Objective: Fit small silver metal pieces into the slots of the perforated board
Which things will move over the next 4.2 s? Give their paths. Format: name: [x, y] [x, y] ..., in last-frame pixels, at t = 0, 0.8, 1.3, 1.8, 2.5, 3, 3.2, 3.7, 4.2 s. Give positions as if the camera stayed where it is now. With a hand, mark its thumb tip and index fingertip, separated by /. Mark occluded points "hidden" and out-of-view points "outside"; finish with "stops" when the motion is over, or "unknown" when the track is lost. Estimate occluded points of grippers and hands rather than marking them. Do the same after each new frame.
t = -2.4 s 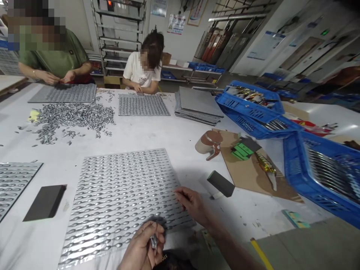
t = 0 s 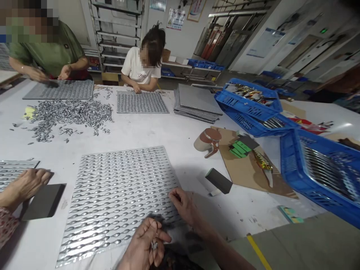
left hand: [157, 219]/[160, 229] [160, 222]/[157, 235] [156, 217]/[161, 223] [155, 217]/[158, 229] [158, 221]/[161, 225] [163, 221]/[161, 229] [159, 218]/[158, 227] [159, 219]/[158, 226] [146, 211]/[159, 210]
right hand: [171, 194]/[171, 198] [167, 232]/[165, 231] [174, 204]/[173, 205] [176, 200]/[175, 203] [174, 200]/[173, 200] [169, 216]/[169, 223] [175, 203]/[176, 209] [174, 204]/[175, 211] [165, 235]/[159, 238]

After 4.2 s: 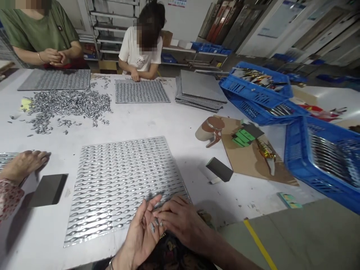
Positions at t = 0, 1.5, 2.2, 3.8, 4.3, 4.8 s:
handful of small silver metal pieces: [155, 225] [159, 236] [160, 230] [164, 230] hidden hidden
left hand: [146, 198]/[159, 197] [156, 204]/[168, 209] [166, 212]/[168, 222] [163, 210]/[170, 218] [172, 221]/[176, 225] [164, 216]/[168, 222]
right hand: [164, 219]/[159, 221] [156, 237]/[160, 239] [177, 202]/[175, 206] [169, 215]/[171, 221] [184, 205]/[179, 206] unknown

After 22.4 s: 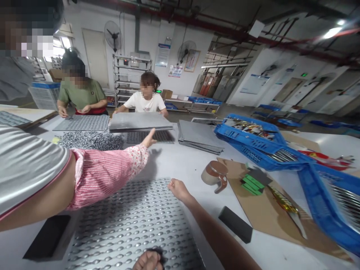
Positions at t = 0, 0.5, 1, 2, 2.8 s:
right hand: [169, 185]/[169, 188] [170, 186]/[170, 189] [161, 211]/[161, 215] [170, 220]/[172, 229] [173, 191]/[171, 194]

